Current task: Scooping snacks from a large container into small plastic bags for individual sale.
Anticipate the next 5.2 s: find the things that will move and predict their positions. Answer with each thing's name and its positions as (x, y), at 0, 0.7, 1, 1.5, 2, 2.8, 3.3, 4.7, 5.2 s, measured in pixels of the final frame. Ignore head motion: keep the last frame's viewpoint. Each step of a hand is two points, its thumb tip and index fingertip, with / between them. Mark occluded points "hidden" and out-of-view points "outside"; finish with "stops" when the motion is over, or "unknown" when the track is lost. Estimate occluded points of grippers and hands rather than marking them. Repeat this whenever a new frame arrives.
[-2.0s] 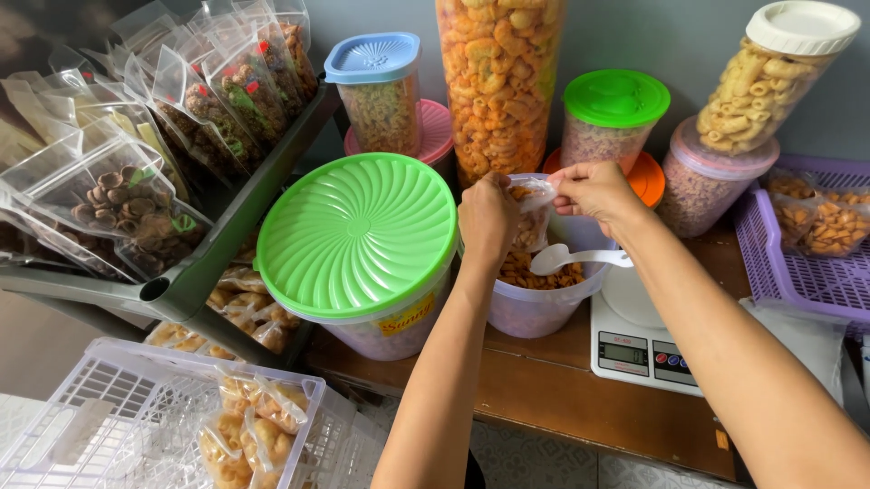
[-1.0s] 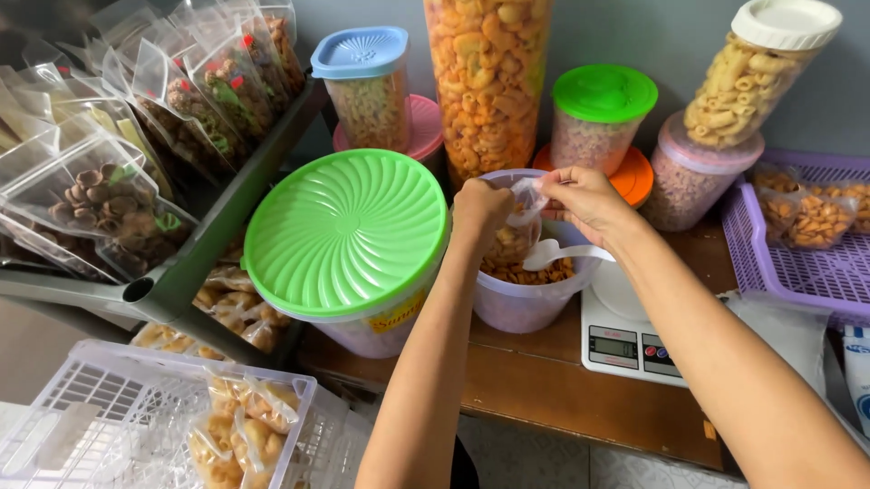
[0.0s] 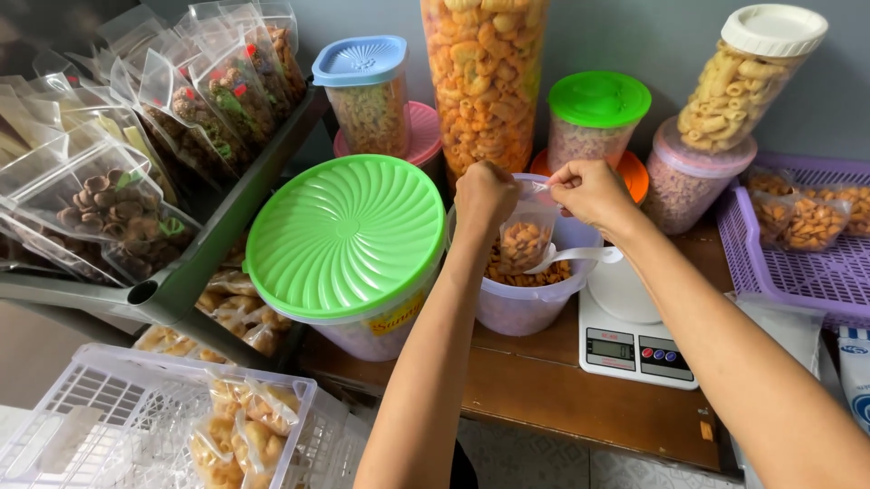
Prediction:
clear plastic snack bag: (525, 228) (525, 228) (527, 219) (538, 199) (549, 206) (725, 191) (647, 273) (643, 273) (861, 222)
left hand: (504, 185)/(508, 179) (486, 175)/(491, 168) (488, 164)/(493, 164) (544, 237)/(507, 206) (543, 200)/(530, 192) (720, 207)/(662, 167) (636, 276)/(622, 259) (637, 271)/(613, 257) (860, 229)/(831, 210)
right hand: (556, 192)/(549, 185) (540, 186)/(544, 179) (557, 154)/(556, 146) (574, 117)/(574, 114) (584, 150)/(575, 138) (738, 213)/(744, 180) (642, 281)/(653, 279) (639, 283)/(651, 275) (869, 244)/outside

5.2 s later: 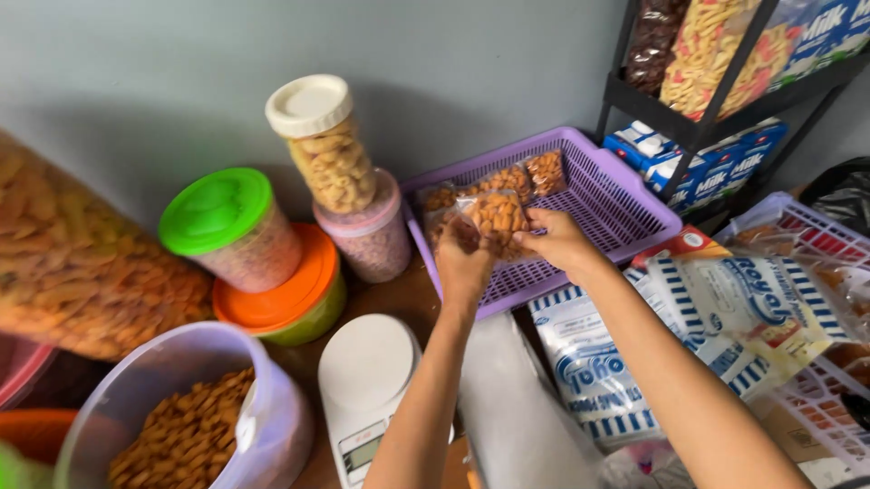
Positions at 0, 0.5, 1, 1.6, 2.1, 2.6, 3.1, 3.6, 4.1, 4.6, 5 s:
clear plastic snack bag: (493, 223) (528, 198) (520, 195) (520, 203) (525, 210) stops
clear plastic snack bag: hidden hidden hidden hidden hidden (528, 443) (513, 471) outside outside outside (174, 473)
left hand: (490, 234)/(471, 222) (533, 216)/(528, 207) (535, 228)/(518, 209) (530, 230)/(533, 218) (532, 445)/(537, 435) outside/(534, 486) (482, 475)/(479, 479) outside outside outside outside
right hand: (511, 234)/(522, 210) (534, 217)/(543, 203) (532, 208)/(539, 202) (538, 223)/(537, 209) (537, 394)/(526, 382) (556, 472)/(548, 467) (517, 465)/(511, 428) outside outside outside (174, 440)/(173, 439)

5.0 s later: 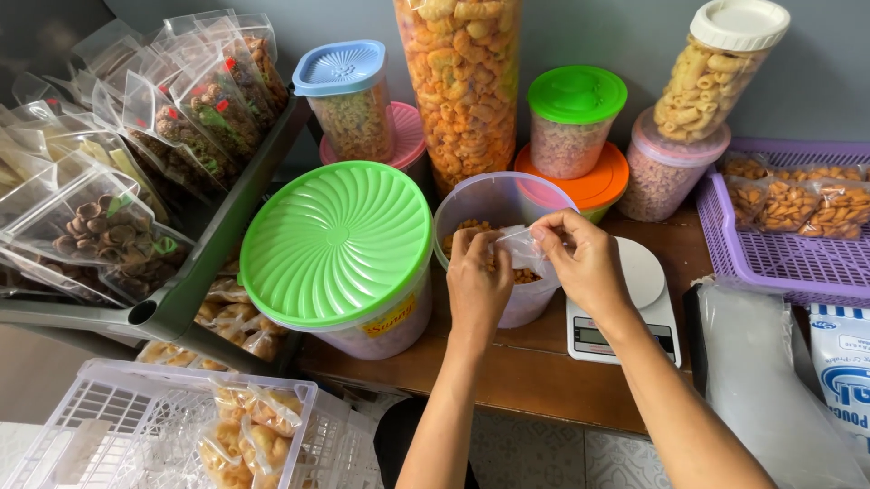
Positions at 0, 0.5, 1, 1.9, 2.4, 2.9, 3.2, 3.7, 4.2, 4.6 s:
clear plastic snack bag: (518, 253) (499, 241) (489, 232) (513, 242) (507, 244) (501, 250) (482, 221) (487, 206) stops
white plastic scoop: hidden hidden hidden hidden hidden hidden (527, 250) (511, 230) (511, 257) (515, 263)
left hand: (497, 244)/(499, 241) (489, 240)/(483, 234) (485, 255)/(471, 225) (497, 242)/(483, 223) (485, 236)/(459, 210) (474, 244)/(488, 228) (468, 239)/(450, 197) (481, 218)/(464, 181) stops
right hand: (537, 230)/(534, 230) (538, 242)/(535, 228) (516, 262)/(517, 236) (534, 223)/(548, 212) (506, 245)/(524, 217) (504, 237)/(512, 208) (539, 257)/(550, 256) (535, 239)/(529, 227) (527, 261)/(523, 250) (529, 265)/(526, 254)

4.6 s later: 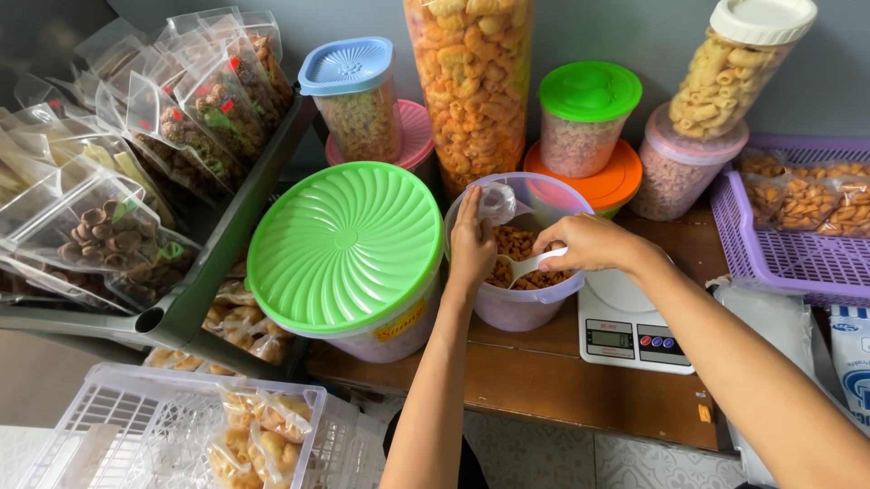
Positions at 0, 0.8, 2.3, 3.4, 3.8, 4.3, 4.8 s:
clear plastic snack bag: (498, 206) (523, 237) (518, 230) (519, 221) (515, 227) (518, 237) (497, 210)
white plastic scoop: (526, 265) (572, 218) (568, 180) (570, 249) (571, 252) (572, 255) (534, 236)
left hand: (486, 221)/(477, 185) (504, 234)/(505, 204) (494, 231)/(492, 199) (500, 217)/(490, 182) (487, 216)/(477, 182) (496, 217)/(503, 215) (483, 214)/(473, 180)
right hand: (541, 268)/(538, 256) (614, 226)/(606, 215) (600, 217)/(598, 193) (535, 198)/(533, 181) (528, 208)/(523, 192) (534, 215)/(533, 201) (567, 243)/(560, 248)

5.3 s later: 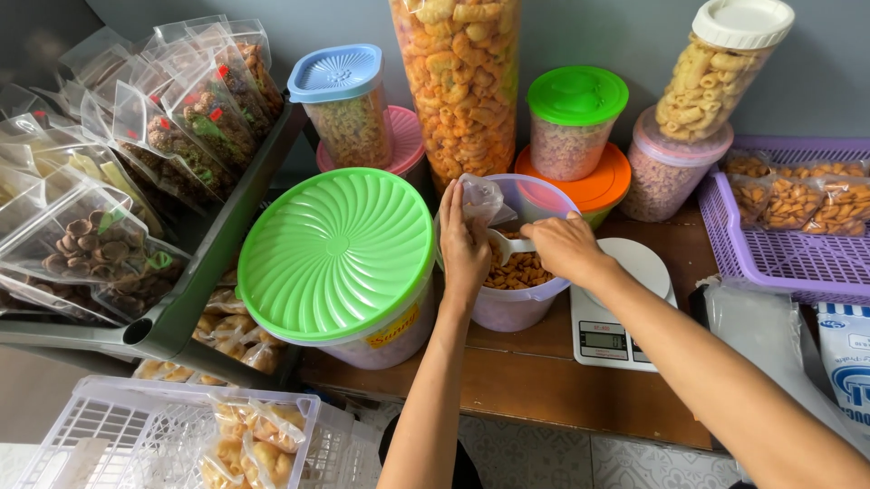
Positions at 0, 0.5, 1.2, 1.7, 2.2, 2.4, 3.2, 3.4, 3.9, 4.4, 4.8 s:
clear plastic snack bag: (481, 204) (491, 216) (516, 247) (519, 251) (521, 253) (522, 254) (518, 249) (514, 247) (490, 216) (490, 228) (487, 215)
white plastic scoop: (508, 246) (522, 268) (573, 212) (547, 209) (538, 213) (536, 216) (523, 208) (526, 200) (528, 224) (538, 267) (533, 264)
left hand: (478, 219)/(456, 182) (477, 220)/(468, 189) (497, 226)/(489, 203) (501, 238)/(495, 212) (501, 231)/(492, 216) (494, 235)/(486, 214) (484, 234)/(480, 211) (485, 235)/(480, 211) (473, 220)/(464, 183) (475, 225)/(465, 195) (469, 212)/(453, 179)
right hand: (546, 247)/(526, 236) (553, 269)/(537, 253) (638, 227)/(621, 205) (596, 227)/(584, 205) (588, 228)/(578, 209) (588, 233)/(574, 213) (581, 224)/(561, 209) (586, 220)/(568, 204) (555, 218)/(552, 221) (568, 259)/(556, 249) (572, 261)/(558, 247)

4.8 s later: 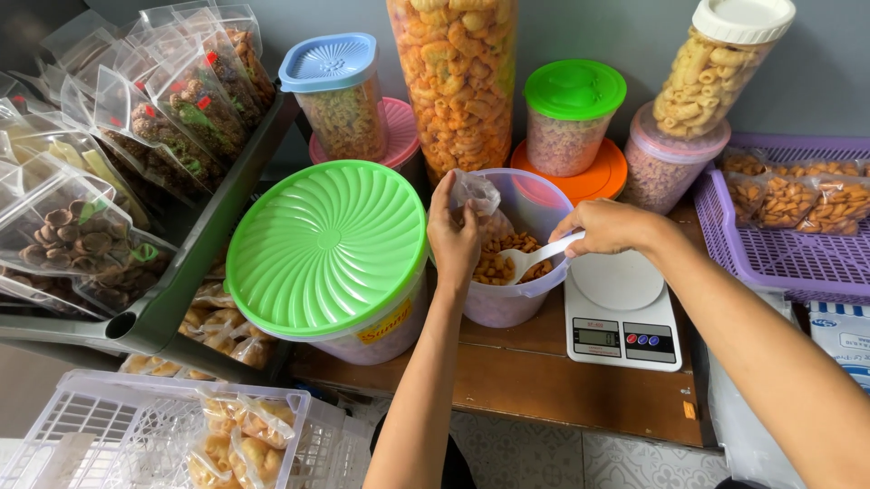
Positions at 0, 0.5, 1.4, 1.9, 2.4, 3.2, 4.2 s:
clear plastic snack bag: (483, 208) (482, 207) (491, 232) (487, 239) (485, 238) (493, 222) (475, 203)
white plastic scoop: (529, 258) (546, 240) (500, 193) (500, 188) (528, 236) (532, 245) (521, 262)
left hand: (464, 204)/(448, 171) (469, 212)/(460, 176) (470, 221)/(464, 194) (477, 232)/(455, 205) (464, 234)/(453, 205) (469, 219)/(470, 190) (452, 191)/(449, 157)
right hand: (567, 255)/(553, 240) (612, 241)/(587, 225) (556, 210)/(534, 197) (556, 215)/(540, 193) (557, 228)/(556, 227) (512, 198)/(520, 201) (547, 255)/(548, 251)

